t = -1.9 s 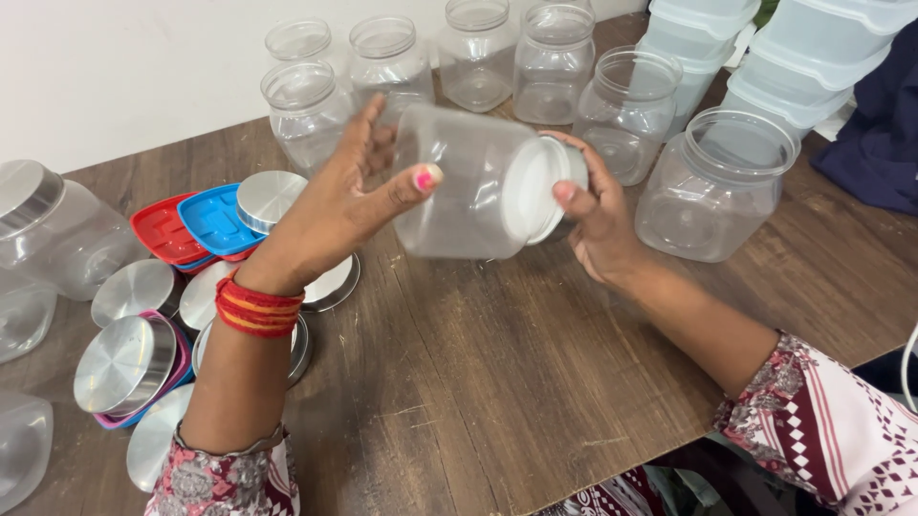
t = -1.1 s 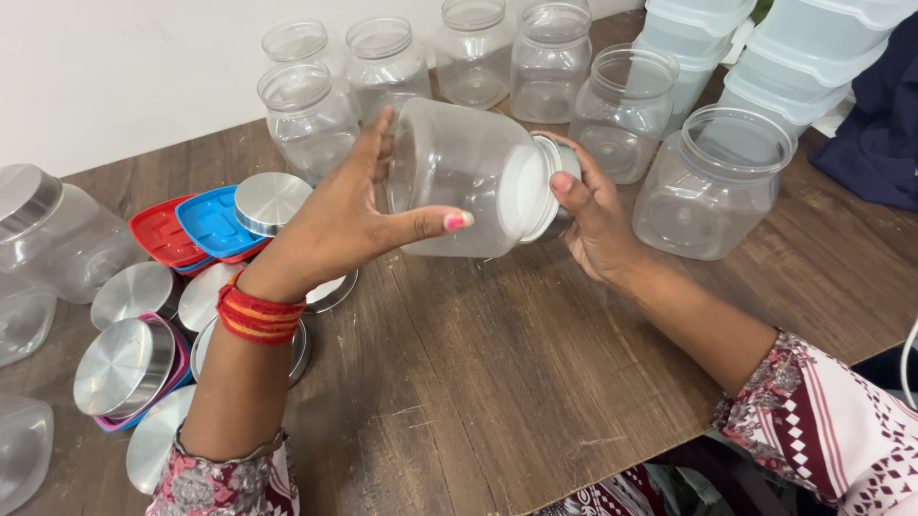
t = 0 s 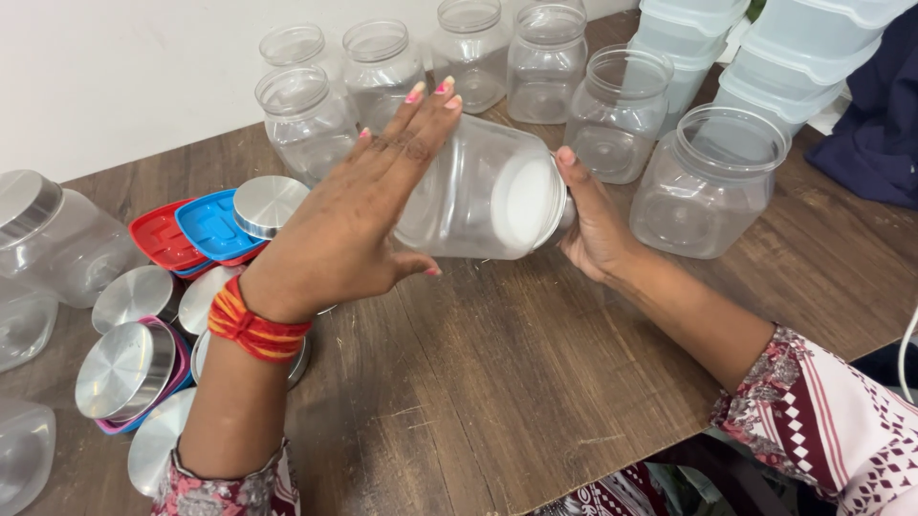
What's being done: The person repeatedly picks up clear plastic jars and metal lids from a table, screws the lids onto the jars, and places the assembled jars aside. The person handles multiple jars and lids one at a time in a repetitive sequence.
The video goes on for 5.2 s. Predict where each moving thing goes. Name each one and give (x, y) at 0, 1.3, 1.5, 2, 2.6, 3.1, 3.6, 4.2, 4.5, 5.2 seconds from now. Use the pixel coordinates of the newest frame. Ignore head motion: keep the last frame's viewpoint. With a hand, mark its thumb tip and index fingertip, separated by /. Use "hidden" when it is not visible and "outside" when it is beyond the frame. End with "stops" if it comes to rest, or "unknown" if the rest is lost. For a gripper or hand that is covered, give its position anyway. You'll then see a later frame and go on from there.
large clear plastic jar: (476, 189) (279, 275) (40, 364) outside (29, 492) stops
round steel lid: (559, 201) (295, 208) (5, 329) outside outside stops
clear plastic jar: (618, 116) (618, 116) (618, 116) (618, 116) (618, 116) (618, 116) (627, 101) (461, 161) (472, 178) (498, 161)
round steel lid: (318, 276) (318, 276) (318, 276) (318, 276) (318, 276) (318, 276) (318, 276) (318, 276) (318, 276) (359, 147)
left hand: (442, 281)/(454, 100) (350, 353)/(150, 278) (167, 407)/outside (119, 468)/outside (345, 406)/(116, 369) (644, 148)/(544, 98) (667, 132)/(558, 76) (485, 192)/(397, 134) (499, 215)/(403, 148) (493, 219)/(437, 156)
right hand: (567, 149)/(520, 154) (547, 156)/(506, 194) (536, 168)/(502, 204) (519, 190)/(496, 224) (502, 218)/(490, 241) (489, 269)/(491, 247) (483, 277)/(491, 258) (447, 308)/(455, 298) (332, 315)/(321, 262) (361, 215)/(353, 125)

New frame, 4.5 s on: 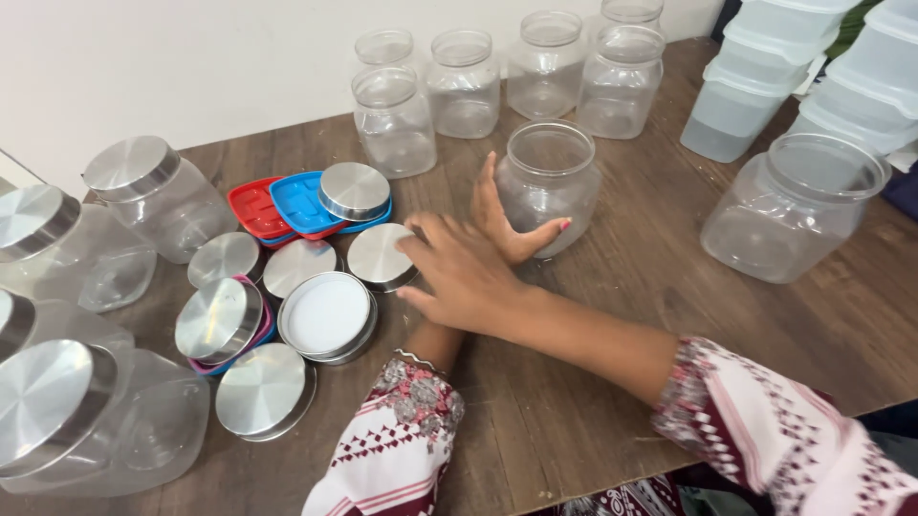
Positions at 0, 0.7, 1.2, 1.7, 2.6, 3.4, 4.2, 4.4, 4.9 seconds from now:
clear plastic jar: (548, 186) (574, 174) (549, 196) (528, 191) (523, 210) (515, 212) (513, 213) stops
round steel lid: (382, 255) (457, 146) (565, 152) (588, 188) (585, 213) (572, 215) (568, 218) (567, 212) (564, 220)
left hand: (567, 224)/(486, 152) (561, 227)/(515, 163) (572, 240)/(500, 152) (477, 181)/(459, 161) (470, 186)/(477, 168) (458, 182)/(477, 171) (460, 180)/(478, 174) (453, 178)/(477, 172) (449, 181)/(476, 176)
right hand: (407, 297)/(404, 247) (450, 208)/(456, 126) (549, 199)/(557, 133) (582, 222)/(592, 138) (585, 221)/(592, 168) (579, 223)/(596, 170) (593, 199)/(584, 206) (588, 218)/(596, 157) (574, 235)/(590, 185)

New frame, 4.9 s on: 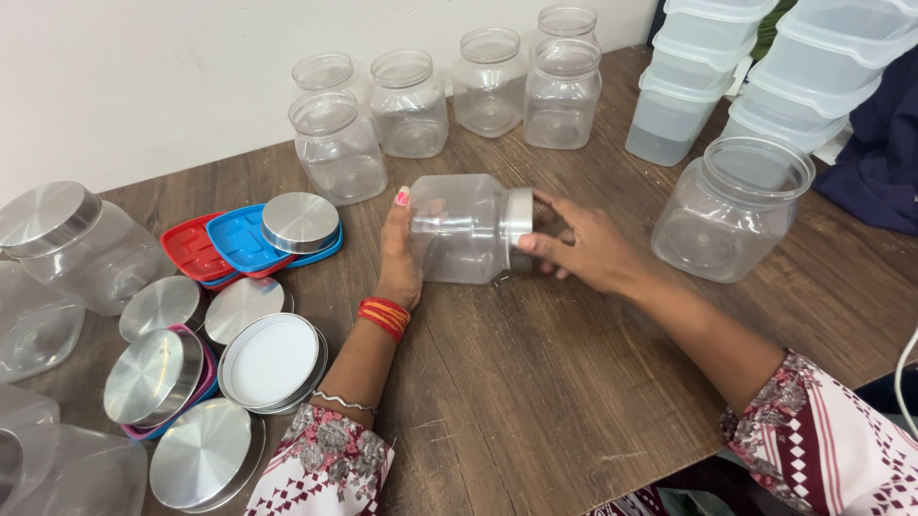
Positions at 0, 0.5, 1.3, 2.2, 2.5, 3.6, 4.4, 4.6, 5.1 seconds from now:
clear plastic jar: (462, 229) (457, 224) (461, 225) (463, 229) (458, 227) (458, 227) (474, 225) (492, 221) (497, 278)
round steel lid: (519, 229) (514, 222) (519, 227) (519, 232) (514, 224) (514, 228) (534, 210) (546, 198) (500, 231)
left hand: (396, 201)/(427, 192) (391, 200)/(421, 190) (398, 199)/(428, 189) (405, 199)/(432, 192) (398, 199)/(427, 190) (394, 197)/(426, 190) (461, 228)/(394, 168) (538, 289)/(487, 198) (535, 317)/(425, 236)
right hand: (528, 246)/(541, 192) (514, 284)/(512, 178) (526, 243)/(539, 167) (530, 233)/(536, 203) (518, 259)/(530, 175) (508, 282)/(515, 177) (529, 237)/(542, 163) (540, 221)/(553, 158) (589, 210)/(545, 179)

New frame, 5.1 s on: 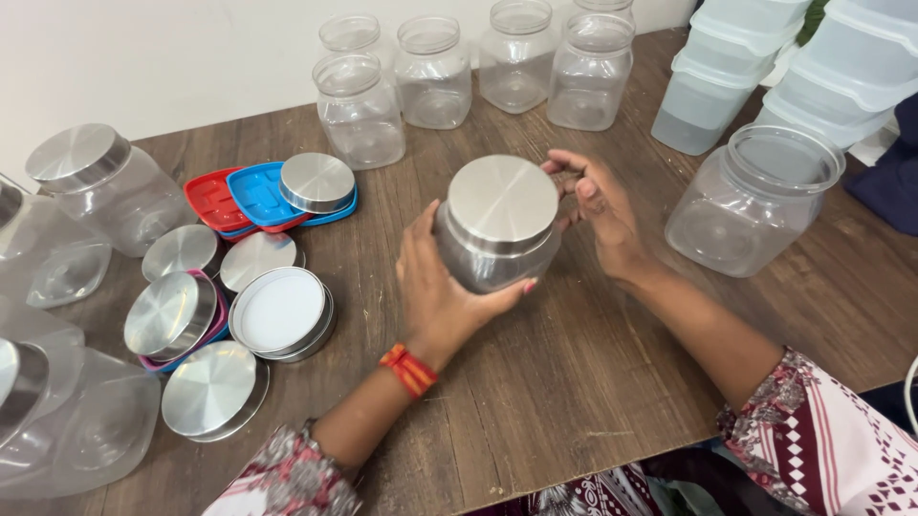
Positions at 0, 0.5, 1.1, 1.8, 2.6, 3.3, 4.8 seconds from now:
clear plastic jar: (495, 247) (92, 482) outside (47, 486) stops
round steel lid: (502, 202) (14, 500) hidden hidden hidden hidden hidden
clear plastic jar: (750, 201) (750, 201) (750, 201) (750, 201) (716, 186) (464, 194) (485, 196)
round steel lid: (317, 182) (317, 182) (317, 182) (317, 182) (317, 182) (317, 182) (479, 145)
left hand: (529, 289)/(429, 201) (339, 411)/(132, 353) (271, 443)/(48, 422) (470, 394)/(358, 299) (747, 195)/(705, 173) (459, 219)/(421, 135) (509, 202)/(421, 113)
right hand: (589, 185)/(552, 154) (538, 216)/(514, 205) (512, 254)/(502, 241) (502, 281)/(499, 255) (500, 292)/(501, 260) (493, 297)/(489, 276) (520, 226)/(516, 221)

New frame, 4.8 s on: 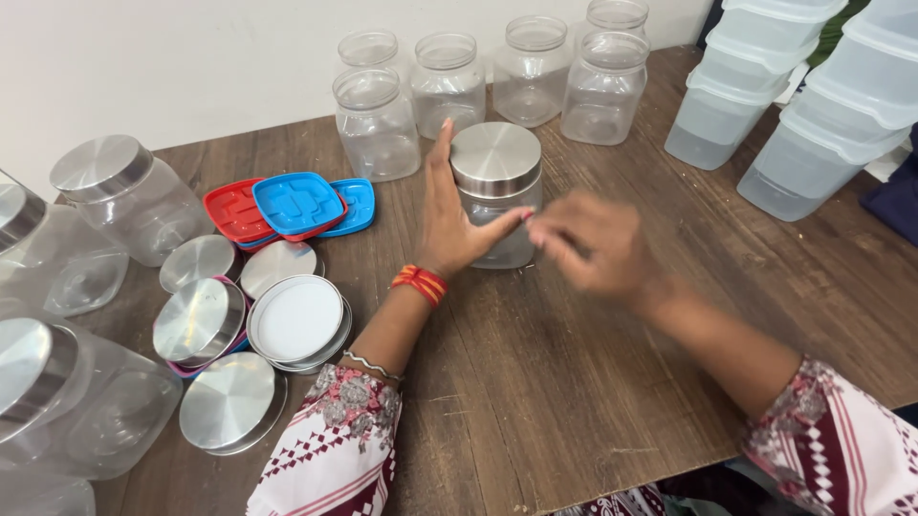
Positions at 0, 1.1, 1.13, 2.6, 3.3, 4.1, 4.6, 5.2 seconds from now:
clear plastic jar: (498, 208) (515, 192) (515, 192) (481, 199) (476, 200) (480, 204) (473, 189) (483, 202)
round steel lid: (495, 158) (538, 152) (540, 150) (546, 186) (543, 188) (549, 194) (565, 174) (557, 185)
left hand: (525, 215)/(440, 125) (538, 251)/(468, 149) (535, 249)/(468, 150) (461, 192)/(437, 159) (449, 187)/(439, 162) (453, 191)/(440, 161) (424, 182)/(440, 167) (449, 188)/(450, 172)
right hand: (537, 239)/(533, 233) (541, 207)/(520, 102) (542, 202)/(527, 104) (555, 226)/(548, 141) (551, 221)/(548, 143) (558, 183)/(556, 160) (562, 226)/(577, 124) (560, 236)/(565, 136)

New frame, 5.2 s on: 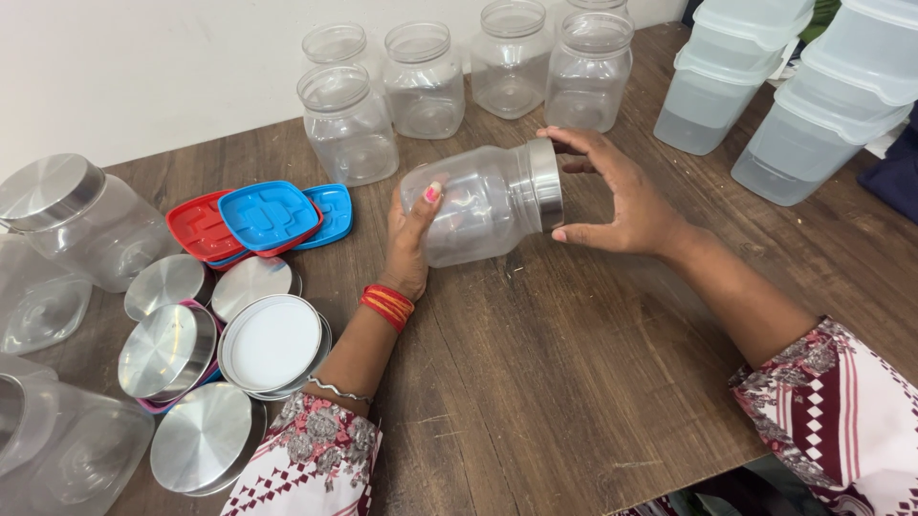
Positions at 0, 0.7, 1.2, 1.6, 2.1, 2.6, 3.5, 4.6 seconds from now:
right hand: (553, 238)/(550, 130) (556, 234)/(550, 142) (564, 233)/(559, 130) (547, 249)/(548, 135) (560, 219)/(558, 128) (557, 212)/(550, 136) (542, 253)/(551, 132) (541, 254)/(547, 140)

